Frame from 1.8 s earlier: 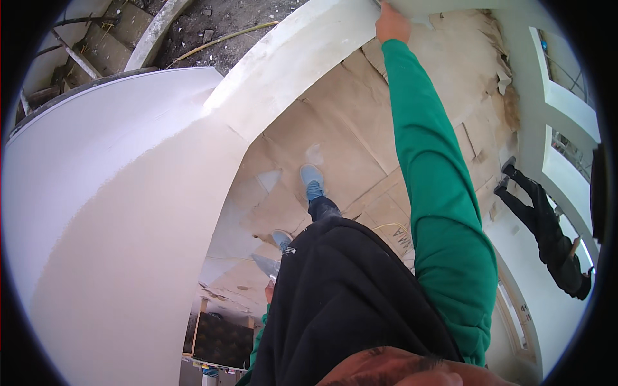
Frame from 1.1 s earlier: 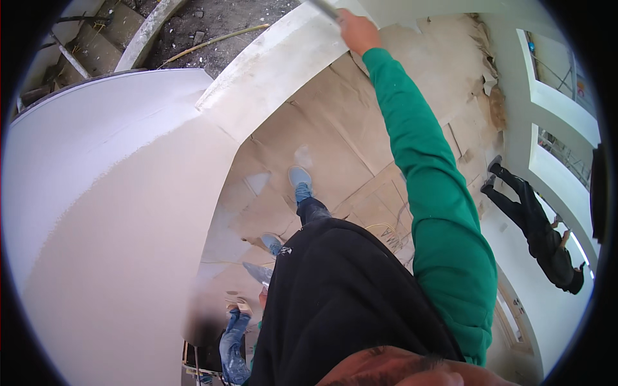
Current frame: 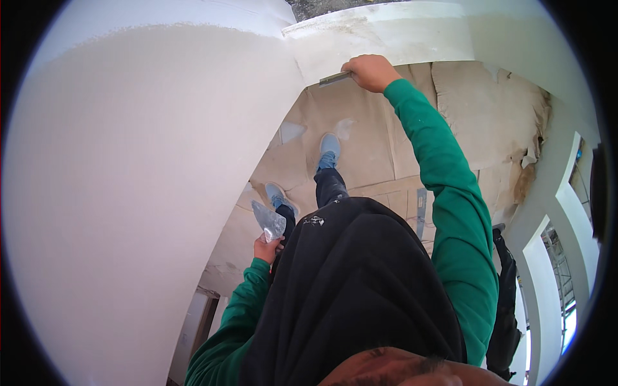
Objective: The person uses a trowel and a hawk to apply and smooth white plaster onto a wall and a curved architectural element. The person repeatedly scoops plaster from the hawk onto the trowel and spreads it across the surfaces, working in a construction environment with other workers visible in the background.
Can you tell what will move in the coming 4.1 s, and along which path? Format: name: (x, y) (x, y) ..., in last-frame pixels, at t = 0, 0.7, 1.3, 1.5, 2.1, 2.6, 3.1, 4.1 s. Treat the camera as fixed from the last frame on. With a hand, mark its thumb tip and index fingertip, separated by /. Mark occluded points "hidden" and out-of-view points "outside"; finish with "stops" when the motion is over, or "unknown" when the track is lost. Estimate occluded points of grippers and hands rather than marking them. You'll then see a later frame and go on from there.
rectangular steel trowel: (335, 78) (317, 26) (342, 67) (321, 73) (294, 36) (301, 41) (327, 54) (383, 19)
wide putty knife with red-tipped wooden handle: (269, 222) (269, 229) (270, 233) (267, 232) (269, 231) (266, 230) (267, 230) (259, 232)
right hand: (354, 72)/(346, 68) (336, 28)/(328, 22) (363, 73)/(354, 69) (337, 64)/(330, 59) (301, 39)/(308, 35) (317, 38)/(326, 34) (334, 57)/(343, 50) (405, 14)/(405, 6)

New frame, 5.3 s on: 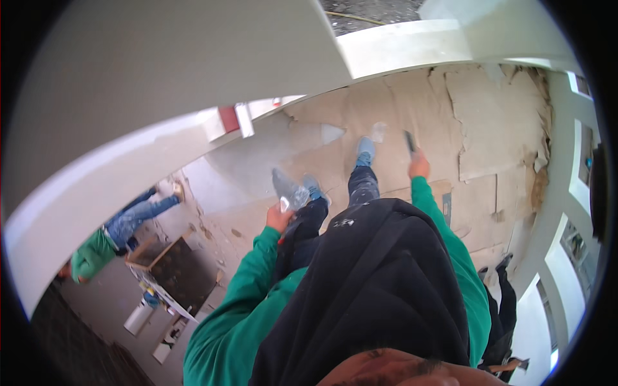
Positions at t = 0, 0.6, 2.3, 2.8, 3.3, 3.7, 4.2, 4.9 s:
rectangular steel trowel: (410, 143) (430, 247) (292, 107) (313, 149) (340, 176) (258, 222) (191, 259) (159, 285)
wide putty knife with red-tipped wooden handle: (289, 193) (263, 203) (243, 131) (238, 166) (246, 286) (266, 313) (213, 316) (176, 319)
red sandpaper roll with white sanding bar: (236, 119) (236, 119) (230, 99) (229, 136) (222, 277) (234, 309) (186, 313) (160, 313)
long white sanding bar with red edge: (277, 101) (277, 101) (264, 70) (271, 107) (299, 167) (235, 188) (172, 267) (150, 293)
left hand: (294, 209)/(292, 207) (267, 219)/(261, 215) (250, 126)/(256, 130) (249, 163)/(252, 165) (252, 282)/(257, 282) (262, 306)/(266, 304) (212, 313)/(215, 311) (175, 313)/(179, 313)
right hand: (414, 156)/(417, 152) (432, 251)/(436, 248) (281, 93)/(302, 83) (301, 133)/(312, 127) (328, 177)/(340, 169) (260, 188)/(268, 175) (186, 263)/(187, 255) (156, 289)/(157, 283)

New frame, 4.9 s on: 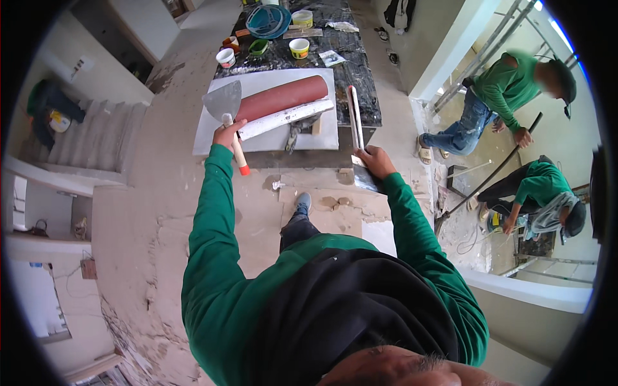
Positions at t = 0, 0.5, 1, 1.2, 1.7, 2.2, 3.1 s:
rectangular steel trowel: (365, 175) (328, 116) (369, 214) (364, 289) (307, 360) (298, 372) (406, 376)
wide putty knife with red-tipped wooden handle: (224, 106) (245, 69) (234, 75) (243, 88) (368, 305) (400, 341) (392, 346)
red sandpaper roll with white sanding bar: (283, 105) (284, 71) (288, 75) (288, 75) (288, 75) (288, 75) hidden
long white sanding bar with red edge: (355, 120) (328, 74) (330, 85) (330, 85) (330, 85) (330, 85) hidden
left hand: (244, 120)/(240, 125) (252, 82)/(246, 87) (237, 89)/(231, 87) (259, 101)/(254, 103) (361, 297)/(368, 293) (394, 337)/(399, 332) (393, 350)/(396, 343)
right hand: (356, 151)/(365, 160) (324, 98)/(336, 105) (373, 192)/(374, 202) (373, 277)/(369, 286) (314, 363)/(304, 360) (299, 371)/(291, 373) (406, 377)/(404, 380)

